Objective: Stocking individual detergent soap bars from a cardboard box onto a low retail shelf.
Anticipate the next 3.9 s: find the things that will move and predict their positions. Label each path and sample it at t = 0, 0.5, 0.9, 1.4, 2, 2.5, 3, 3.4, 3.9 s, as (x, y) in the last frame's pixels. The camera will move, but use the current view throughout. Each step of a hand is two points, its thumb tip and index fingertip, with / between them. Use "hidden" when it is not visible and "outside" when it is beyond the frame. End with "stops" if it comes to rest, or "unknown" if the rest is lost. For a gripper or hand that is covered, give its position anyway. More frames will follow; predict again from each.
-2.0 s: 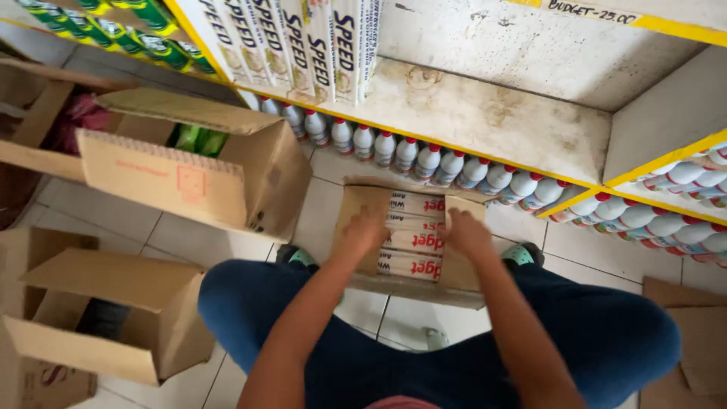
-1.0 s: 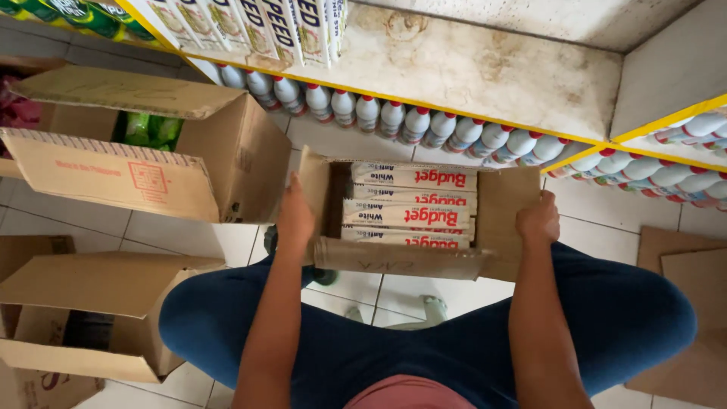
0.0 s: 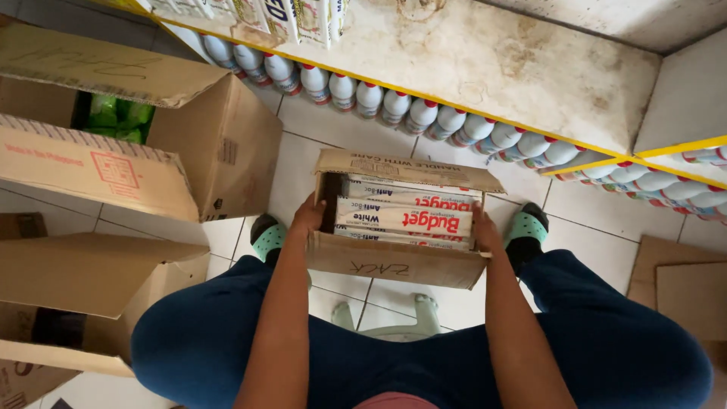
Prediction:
cardboard box of Budget soap bars: (400, 218) (402, 215) (401, 208) (396, 197) (399, 223) (400, 228) (397, 220) stops
left hand: (324, 201)/(319, 189) (336, 219)/(303, 198) (329, 259)/(311, 233) (318, 235)/(301, 208) (335, 199)/(333, 192) (355, 144)/(334, 121) (332, 121)/(325, 134) (339, 136)/(307, 116) (346, 142)/(331, 144)
right hand: (476, 207)/(475, 208) (493, 213)/(512, 216) (434, 285)/(441, 287) (419, 284)/(425, 276) (431, 233)/(441, 240) (495, 153)/(492, 156) (488, 146)/(479, 168) (473, 154)/(476, 161) (466, 158)/(469, 156)

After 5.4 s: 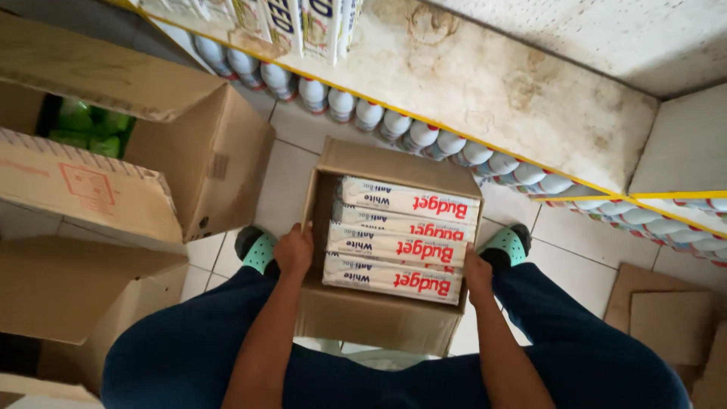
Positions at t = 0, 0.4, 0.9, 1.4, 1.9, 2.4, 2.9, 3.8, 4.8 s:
cardboard box of Budget soap bars: (392, 247) (388, 234) (385, 224) (388, 211) stops
white Budget detergent bar pack: (396, 247) (396, 247) (396, 247) (396, 247) (396, 247) (396, 247) (396, 247) (405, 226) (433, 110)
left hand: (309, 223)/(301, 232) (312, 198)/(305, 210) (309, 188)/(303, 196) (326, 258)/(326, 258) (353, 250)/(350, 249) (360, 233)/(358, 234) (363, 207)/(359, 206) (340, 203)/(340, 194) (359, 167)/(365, 152)
right hand: (468, 247)/(460, 254) (465, 234)/(457, 254) (467, 218)/(455, 228) (431, 243)/(430, 237) (365, 266)/(364, 261) (336, 269)/(336, 270) (345, 301)/(345, 303) (463, 229)/(478, 223) (492, 101)/(488, 106)

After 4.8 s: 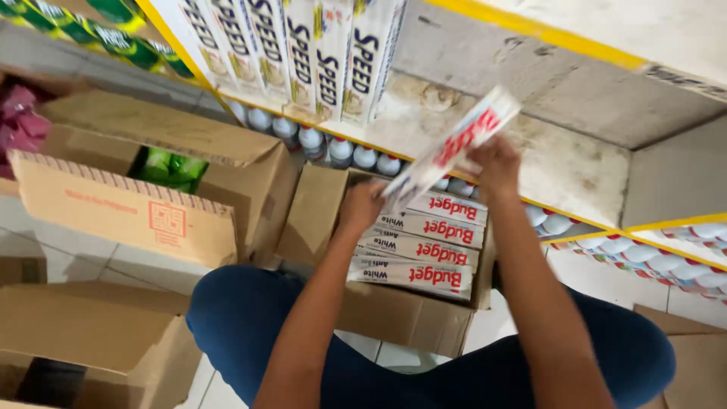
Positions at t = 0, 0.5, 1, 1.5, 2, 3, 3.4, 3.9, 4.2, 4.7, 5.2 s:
white Budget detergent bar pack: (446, 151) (436, 53) (419, 57) (418, 56) (416, 58) (413, 64) (415, 62) (402, 69) stops
white Budget detergent bar pack: (409, 274) (409, 274) (409, 274) (409, 274) (409, 274) (409, 274) (409, 274) (409, 274) (409, 274) (420, 263) (421, 269)
left hand: (385, 199)/(389, 187) (416, 111)/(399, 94) (419, 92)/(396, 77) (418, 100)/(399, 77) (416, 97)/(395, 74) (414, 98)/(394, 76) (408, 98)/(393, 72) (410, 166)/(409, 170) (394, 240)/(397, 242) (370, 246)/(358, 239) (369, 269)/(366, 261)
right hand: (486, 146)/(484, 149) (456, 27)/(465, 11) (432, 26)/(442, 18) (425, 27)/(434, 23) (421, 32)/(421, 34) (419, 35)/(422, 35) (424, 44)/(427, 46) (440, 176)/(434, 172) (419, 264)/(417, 260) (415, 271)/(410, 271) (416, 276)/(416, 276)

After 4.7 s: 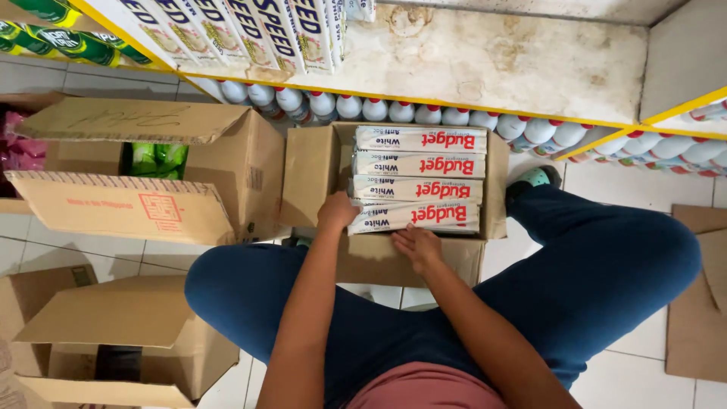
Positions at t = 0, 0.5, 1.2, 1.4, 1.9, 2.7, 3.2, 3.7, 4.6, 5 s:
white Budget detergent bar pack: (360, 9) (360, 9) (360, 9) (360, 9) (360, 9) outside outside outside outside outside
white Budget detergent bar pack: (413, 216) (415, 222) (419, 131) (423, 56) outside outside outside outside outside outside
left hand: (358, 208)/(346, 203) (362, 231)/(359, 223) (365, 189)/(369, 179) (366, 131)/(369, 122) (369, 36)/(368, 23) (367, 17)/(362, 7) (359, 14)/(357, 6) (361, 9)/(345, 8) (363, 23)/(341, 7) (388, 67)/(387, 70)
right hand: (410, 225)/(406, 226) (411, 230)/(413, 230) (414, 159)/(418, 154) (417, 98)/(422, 95) outside outside outside unknown

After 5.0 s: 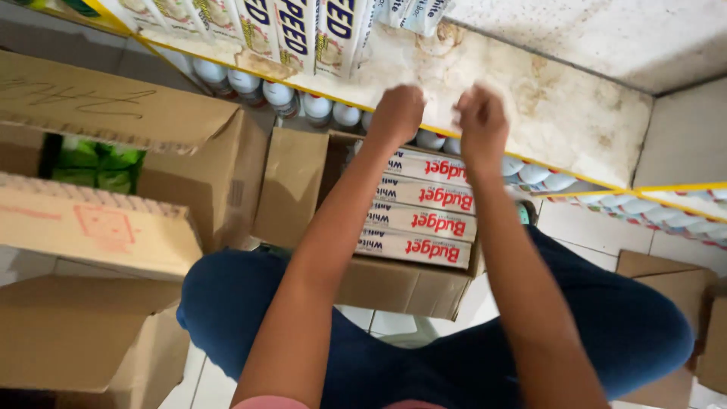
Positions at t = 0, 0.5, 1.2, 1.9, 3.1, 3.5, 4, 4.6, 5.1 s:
white Budget detergent bar pack: (409, 247) (409, 247) (409, 247) (415, 237) (486, 41) outside outside outside outside
left hand: (422, 100)/(418, 101) (360, 208)/(359, 206) (377, 230)/(380, 220) (376, 233)/(359, 211) (391, 124)/(386, 112) (403, 52)/(387, 33) (414, 35)/(378, 16) (414, 36)/(385, 2) (408, 28)/outside
right hand: (467, 99)/(472, 91) (398, 248)/(394, 242) (399, 244)/(394, 237) (407, 237)/(399, 237) (468, 80)/(470, 67) outside outside outside outside

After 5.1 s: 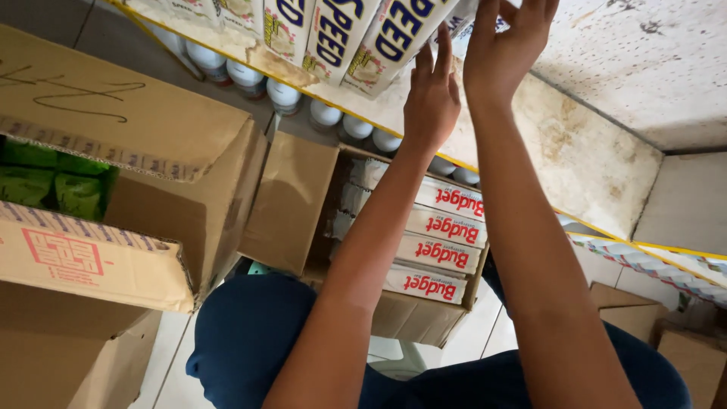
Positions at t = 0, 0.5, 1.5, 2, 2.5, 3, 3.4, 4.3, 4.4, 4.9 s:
white Budget detergent bar pack: (461, 18) (461, 13) outside stops
white Budget detergent bar pack: (416, 250) (416, 250) (416, 250) (415, 243) (419, 237) (414, 234) (410, 230) (490, 181) (528, 141) (538, 26)
left hand: (455, 72)/(443, 24) (449, 68)/(443, 15) (417, 215)/(416, 215) (412, 258)/(423, 236) (412, 256)/(422, 235) (399, 254)/(410, 234) (361, 233)/(350, 220) (385, 215)/(380, 208) (406, 189)/(399, 182) (452, 84)/(444, 77)
right hand: outside outside (468, 237)/(461, 221) (413, 266)/(410, 254) (421, 258)/(415, 246) (420, 253)/(410, 249) (419, 253)/(408, 248) (493, 234)/(508, 223) (519, 199)/(539, 186) (552, 42)/(581, 25)

